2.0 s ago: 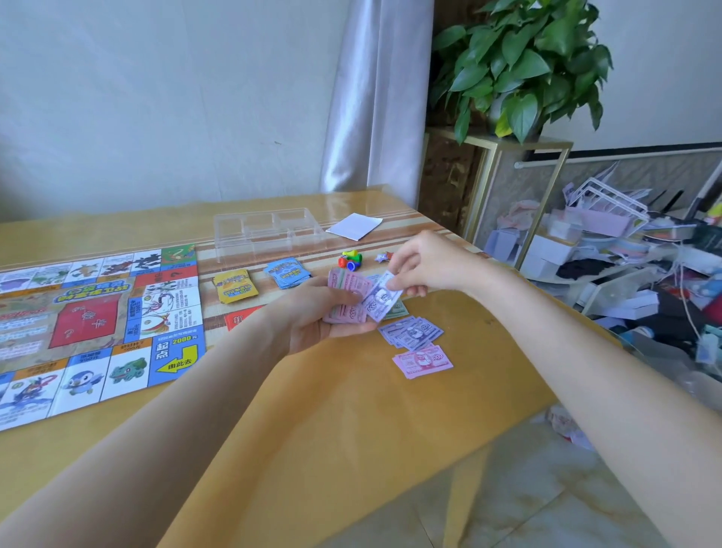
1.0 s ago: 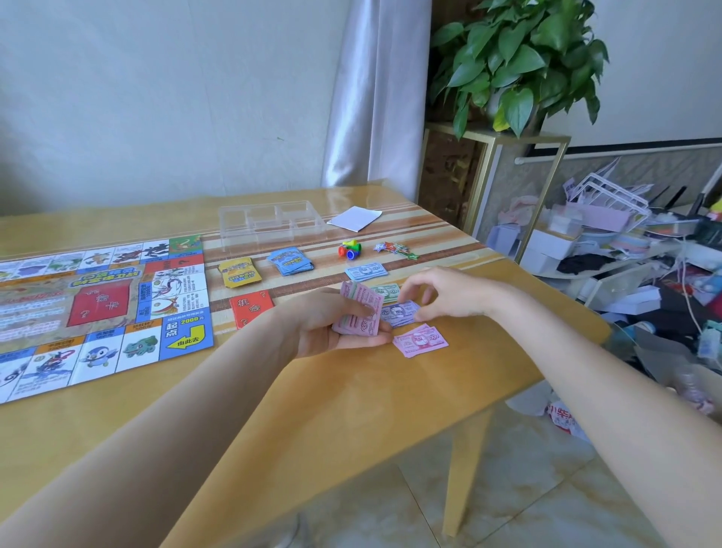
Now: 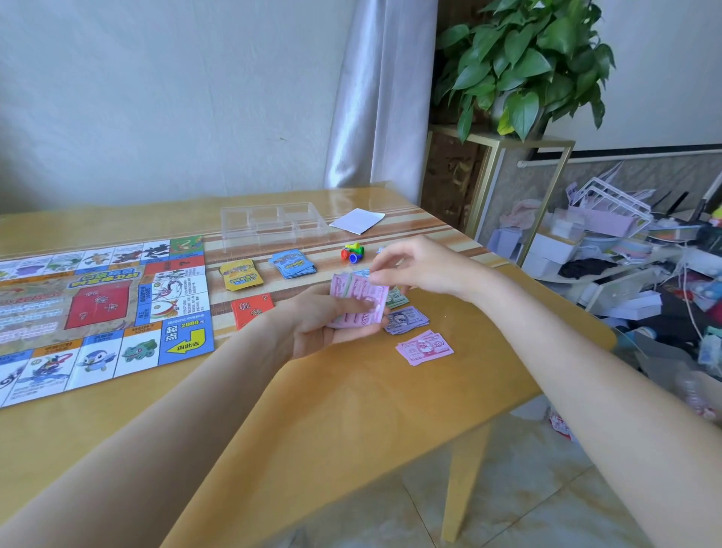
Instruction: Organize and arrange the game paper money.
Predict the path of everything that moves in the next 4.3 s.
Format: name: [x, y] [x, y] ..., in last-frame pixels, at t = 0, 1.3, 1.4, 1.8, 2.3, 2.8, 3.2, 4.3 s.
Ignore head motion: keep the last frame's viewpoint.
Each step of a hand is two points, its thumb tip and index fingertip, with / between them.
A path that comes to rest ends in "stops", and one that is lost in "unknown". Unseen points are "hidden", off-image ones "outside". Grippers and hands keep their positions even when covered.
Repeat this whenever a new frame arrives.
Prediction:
stack of mixed game money: [354, 302] [342, 286] [342, 285] [359, 310] [361, 311] [344, 296] [339, 284] [328, 283]
pink game banknote: [364, 301] [381, 309] [381, 311] [419, 340] [427, 346] stops
green game banknote: hidden [352, 284] [353, 284] [369, 317] [374, 318] [374, 311] [375, 304] [390, 296]
left hand: [375, 311]/[381, 298] [369, 307]/[371, 287] [368, 302]/[369, 286] [375, 322]/[374, 306] [383, 325]/[382, 311] [368, 309]/[368, 295] [365, 295]/[361, 282] [347, 289]/[339, 283]
right hand: [367, 281]/[370, 278] [371, 295]/[371, 284] [375, 297]/[375, 285] [422, 325]/[429, 328] [382, 284]/[395, 299] [377, 298]/[381, 286] [378, 297]/[374, 280] [371, 251]/[397, 270]

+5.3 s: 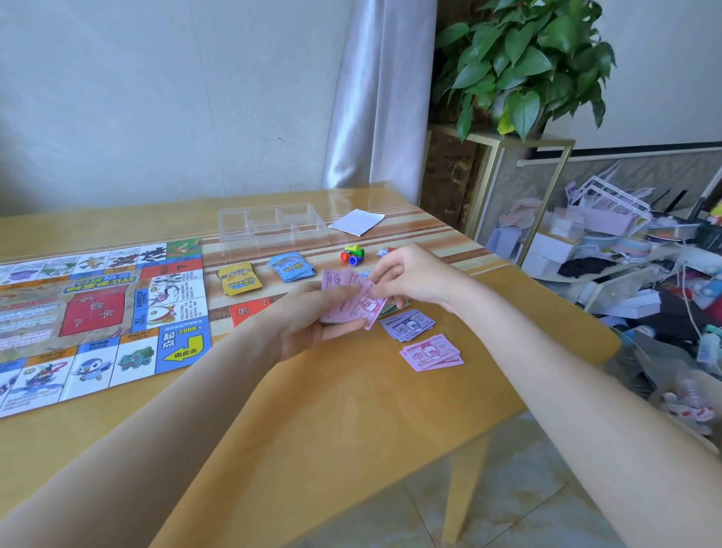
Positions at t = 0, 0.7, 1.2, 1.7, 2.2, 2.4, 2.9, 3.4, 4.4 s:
stack of mixed game money: [344, 294] [341, 291] [347, 291] [363, 292] [378, 328] [379, 330] [385, 331] [381, 314] [339, 278]
bunch of pink game banknotes: [365, 304] [377, 298] [375, 299] [405, 313] [435, 358] [436, 359] [437, 355] stops
purple game banknote: hidden hidden hidden [383, 285] [393, 334] [395, 335] [403, 336] [395, 319] [410, 317]
left hand: [363, 292]/[366, 289] [352, 299]/[364, 290] [376, 311]/[376, 297] [376, 298]/[383, 291] [385, 340]/[389, 332] [389, 338]/[395, 334] [396, 342]/[399, 336] [388, 322]/[393, 314] [345, 282]/[345, 276]
right hand: [365, 296]/[369, 286] [378, 289]/[381, 280] [374, 296]/[373, 284] [413, 308]/[412, 293] [438, 353]/[466, 346] [445, 373]/[427, 336] [437, 365]/[423, 341] [441, 354]/[422, 328] [421, 313]/[413, 296]

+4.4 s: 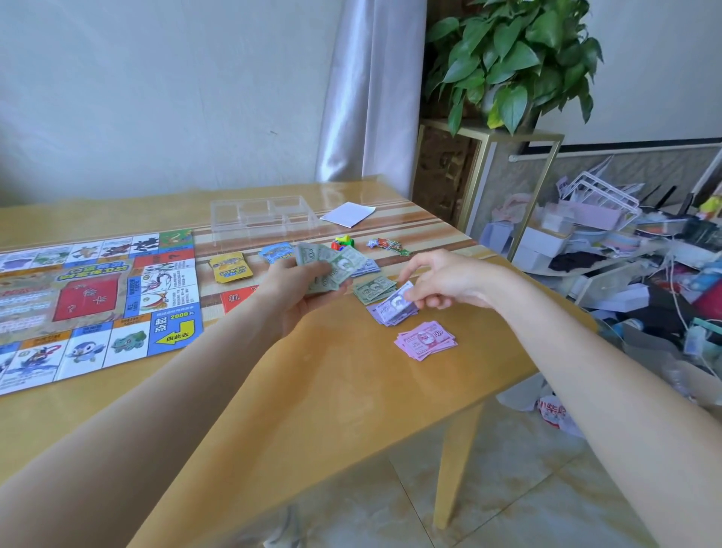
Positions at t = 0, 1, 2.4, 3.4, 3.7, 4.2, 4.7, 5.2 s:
stack of mixed game money: [327, 266] [335, 275] [331, 275] [318, 269] [312, 259] [294, 243] [295, 256] [306, 264]
green game banknotes: [336, 267] [357, 285] [374, 293] [379, 290] stops
blue game banknote: hidden hidden [337, 276] [344, 270] [337, 265] [341, 242] [360, 267] [359, 267]
bunch of pink game banknotes: hidden hidden hidden hidden hidden [301, 237] [301, 252] [319, 257]
left hand: [332, 269]/[333, 264] [350, 276]/[357, 274] [347, 272]/[339, 269] [337, 274]/[341, 265] [329, 258]/[330, 256] [313, 240]/[314, 241] [296, 258]/[312, 243] [314, 263]/[323, 254]
right hand: [406, 299]/[399, 283] [361, 278]/[364, 268] [380, 279]/[398, 276] [349, 261]/[349, 255] [345, 255]/[348, 253] [352, 237]/[355, 238] [367, 262]/[378, 264] [342, 235]/[350, 244]

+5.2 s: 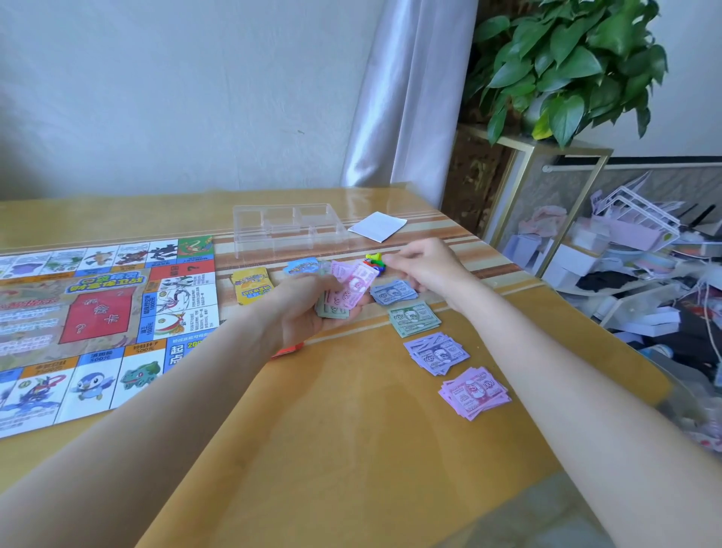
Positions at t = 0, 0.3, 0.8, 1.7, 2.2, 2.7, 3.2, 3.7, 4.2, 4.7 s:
stack of mixed game money: [340, 290] [354, 294] [374, 310] [410, 358] [391, 330] [385, 314] [372, 309] [365, 304] [358, 300] [343, 292]
bunch of pink game banknotes: [354, 284] [380, 291] [404, 312] [477, 393] stops
bunch of green game banknotes: hidden hidden hidden [418, 363] [416, 336] [411, 332] [401, 332] [396, 329] [393, 320] [406, 292]
left hand: [348, 290]/[359, 281] [366, 290]/[380, 284] [393, 318]/[398, 308] [425, 330]/[440, 342] [409, 334]/[423, 325] [398, 320]/[412, 312] [393, 316]/[395, 303] [387, 311]/[392, 302] [379, 309]/[384, 296] [365, 293]/[364, 279]
right hand: [379, 258]/[387, 267] [379, 289]/[384, 288] [413, 299]/[404, 281] [432, 330]/[450, 328] [420, 323]/[430, 315] [419, 321]/[423, 302] [406, 328]/[406, 301] [402, 320]/[403, 299] [401, 314]/[399, 296] [413, 292]/[416, 280]

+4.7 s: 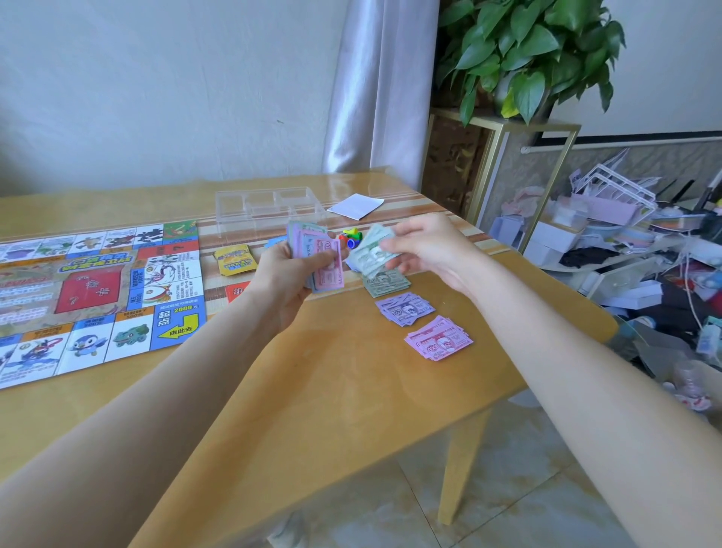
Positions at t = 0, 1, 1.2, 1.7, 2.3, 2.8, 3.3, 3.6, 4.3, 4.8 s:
stack of mixed game money: [315, 255] [338, 269] [338, 274] [358, 285] [375, 311] [369, 286] [344, 273] [337, 272] [326, 257] [315, 254]
bunch of green game banknotes: [371, 251] [390, 282] stops
pink game banknote: [328, 263] [347, 275] [350, 270] [375, 288] [428, 340] [423, 337] stops
bunch of blue game banknotes: hidden hidden hidden hidden [375, 314] [381, 292] [369, 289] [369, 286] [364, 278] [353, 256]
left hand: [335, 255]/[334, 243] [354, 270]/[342, 264] [355, 260]/[361, 260] [376, 297]/[383, 285] [388, 324]/[401, 315] [379, 280]/[397, 283] [365, 281]/[370, 272] [357, 270]/[364, 271] [345, 252]/[349, 255] [332, 251]/[336, 255]
right hand: [380, 253]/[383, 242] [373, 251]/[383, 245] [347, 271]/[349, 252] [376, 281]/[372, 263] [442, 343]/[448, 331] [389, 285]/[397, 284] [375, 281]/[380, 267] [374, 280]/[382, 270] [366, 273]/[371, 262] [359, 255]/[357, 248]

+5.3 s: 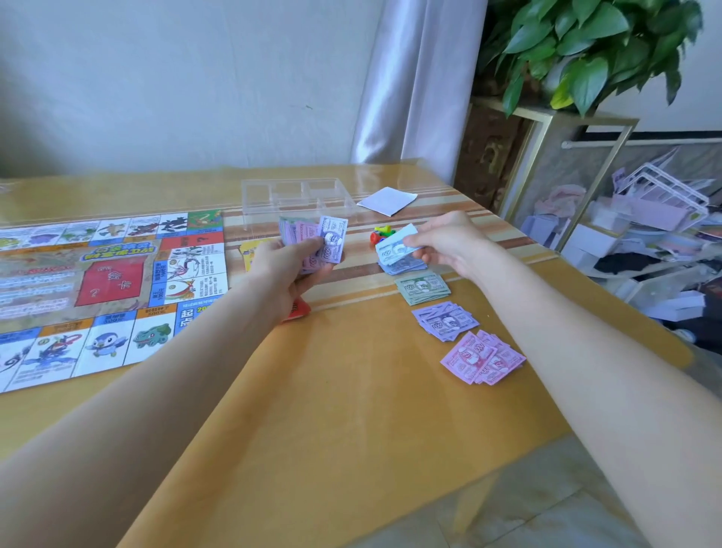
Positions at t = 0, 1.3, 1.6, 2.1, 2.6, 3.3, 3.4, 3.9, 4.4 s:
stack of mixed game money: [303, 241] [350, 254] [377, 263] [391, 286] [406, 294] [427, 310] [420, 303] [404, 276] [398, 274]
bunch of blue game banknotes: [397, 247] [412, 264] [412, 264] [412, 264] hidden hidden hidden hidden hidden
purple game banknote: [332, 240] [379, 258] [408, 275] [450, 321] [459, 328] stops
pink game banknote: hidden hidden hidden [404, 290] [435, 311] [492, 361] stops
purple game banknotes: hidden hidden hidden hidden hidden [437, 320] [432, 314] [426, 301] [423, 306]
left hand: [324, 241]/[320, 239] [370, 257]/[368, 255] [393, 272]/[396, 268] [399, 296]/[414, 292] [415, 301]/[429, 297] [442, 321]/[449, 312] [438, 297]/[450, 305] [423, 289]/[428, 281] [417, 285]/[416, 273]
right hand: [404, 246]/[409, 238] [383, 244]/[382, 236] [411, 268]/[411, 256] [441, 313]/[451, 304] [429, 300]/[425, 279] [436, 293]/[450, 301] [437, 308]/[440, 302] [431, 298]/[432, 283] [427, 297]/[432, 276]

